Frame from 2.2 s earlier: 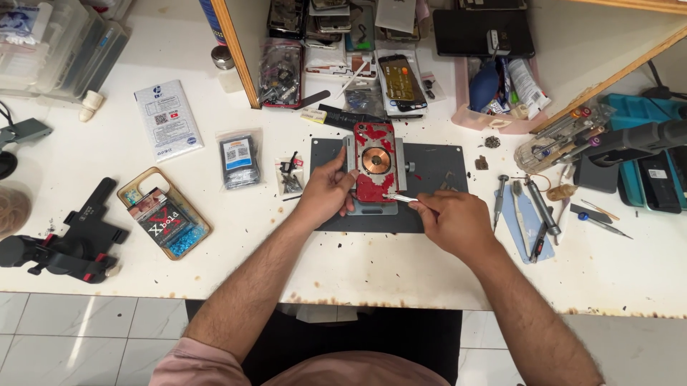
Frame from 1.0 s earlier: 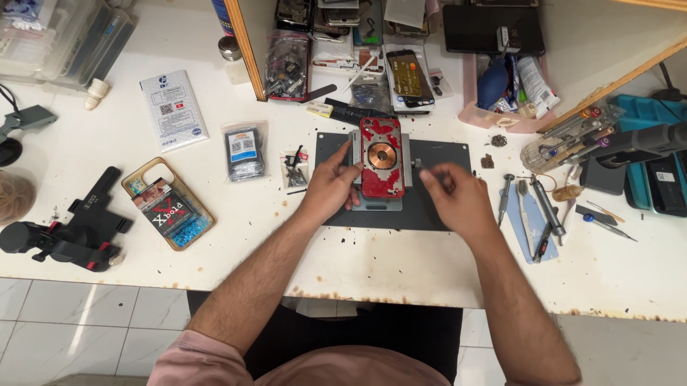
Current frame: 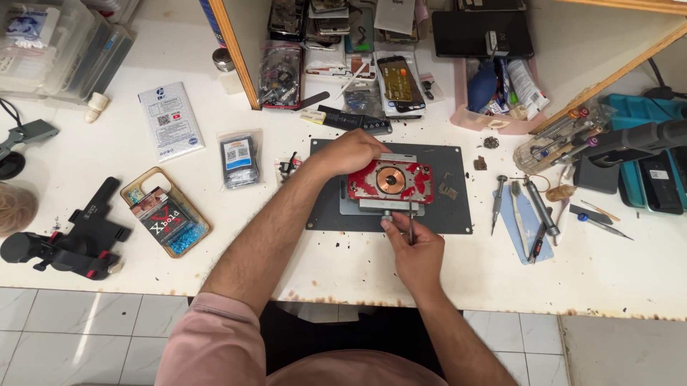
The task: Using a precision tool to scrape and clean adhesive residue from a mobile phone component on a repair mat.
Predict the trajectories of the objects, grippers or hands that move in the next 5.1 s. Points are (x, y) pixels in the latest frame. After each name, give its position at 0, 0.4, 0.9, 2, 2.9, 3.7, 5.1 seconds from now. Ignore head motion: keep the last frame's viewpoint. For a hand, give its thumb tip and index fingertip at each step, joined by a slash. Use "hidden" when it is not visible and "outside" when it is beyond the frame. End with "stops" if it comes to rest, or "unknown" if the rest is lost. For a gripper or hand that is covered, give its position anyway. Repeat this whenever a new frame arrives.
metal precision scraping knife: (411, 225) (422, 193) (386, 184) (417, 187) (393, 202) (387, 181) (393, 172)
left hand: (381, 155)/(391, 154) (353, 184)/(344, 202) (383, 198)/(381, 212) (335, 216)/(331, 229) (369, 230)/(372, 233) (385, 196)/(388, 211) (366, 228)/(372, 229)
right hand: (385, 225)/(392, 216) (423, 206)/(425, 190) (399, 194)/(385, 185) (418, 192)/(412, 178) (399, 208)/(392, 197) (400, 192)/(388, 184) (401, 181)/(389, 171)

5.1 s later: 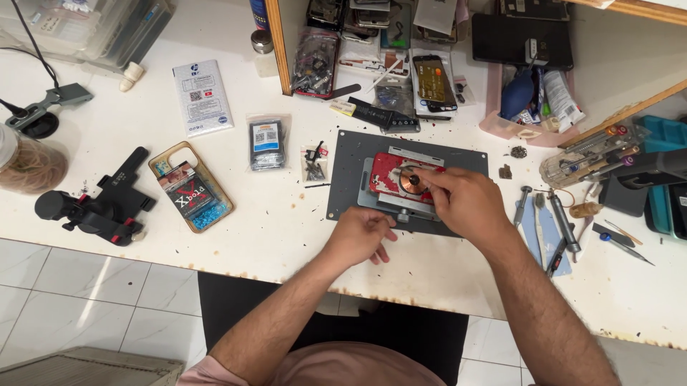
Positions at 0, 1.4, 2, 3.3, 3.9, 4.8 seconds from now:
metal precision scraping knife: (423, 172) (424, 178) (446, 166) (437, 185) (421, 182) (416, 181)
left hand: (388, 225)/(394, 227) (365, 217)/(358, 216) (326, 173)/(374, 186) (413, 221)/(413, 232) (410, 216)/(415, 221) (405, 200)/(409, 215)
right hand: (430, 181)/(418, 171) (431, 179)/(422, 168) (433, 178)/(439, 173) (434, 186)/(433, 174) (433, 191)/(418, 179) (430, 185)/(414, 175)

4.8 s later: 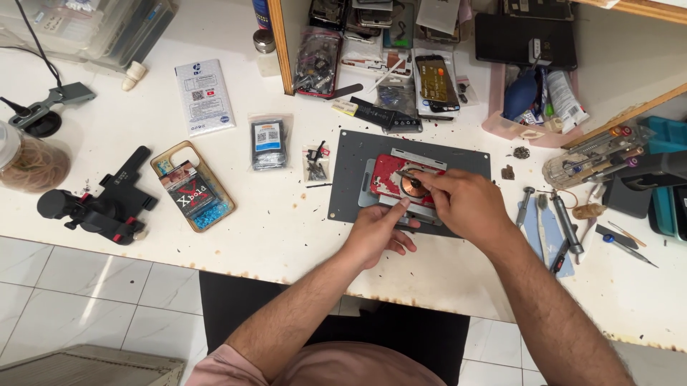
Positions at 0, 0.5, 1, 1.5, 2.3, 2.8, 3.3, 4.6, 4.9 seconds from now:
right hand: (433, 185)/(417, 175) (434, 194)/(415, 184) (433, 195)/(414, 185) (431, 192)/(415, 185) (432, 198)/(415, 186) (425, 202)/(411, 185) (429, 198)/(414, 191) (431, 191)/(412, 183) (431, 195)/(412, 184)

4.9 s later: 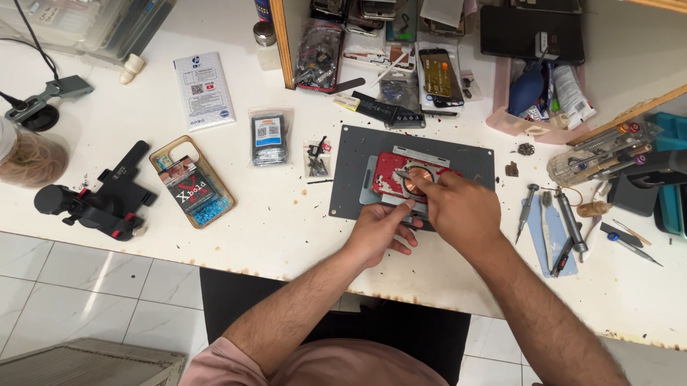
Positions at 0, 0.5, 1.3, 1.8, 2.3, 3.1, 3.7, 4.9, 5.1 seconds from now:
right hand: (435, 192)/(415, 181) (432, 194)/(411, 180) (435, 188)/(415, 181) (427, 200)/(412, 185) (430, 186)/(414, 181) (430, 188)/(416, 182) (436, 187)/(421, 175) (428, 195)/(413, 182) (421, 200)/(414, 180)

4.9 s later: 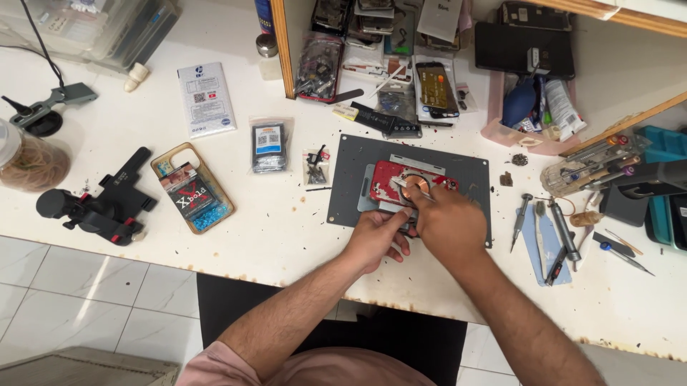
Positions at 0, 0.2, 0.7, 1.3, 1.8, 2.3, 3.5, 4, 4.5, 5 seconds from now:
right hand: (425, 204)/(410, 191) (418, 209)/(411, 189) (421, 209)/(410, 192) (431, 200)/(411, 189) (422, 205)/(409, 190) (429, 199)/(409, 189) (428, 198)/(412, 190) (427, 199)/(412, 193) (428, 195)/(410, 186) (420, 190)/(412, 182)

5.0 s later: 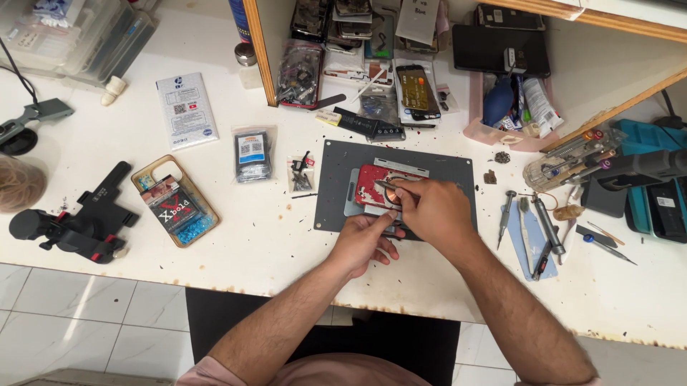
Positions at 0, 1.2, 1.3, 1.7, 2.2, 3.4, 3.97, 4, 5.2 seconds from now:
left hand: (396, 212)/(399, 227) (395, 212)/(397, 226) (396, 211)/(399, 227) (398, 211)/(400, 226) (397, 212)/(399, 227) (397, 211)/(401, 225) (397, 211)/(400, 225) (397, 211)/(401, 225) (362, 207)/(352, 226)

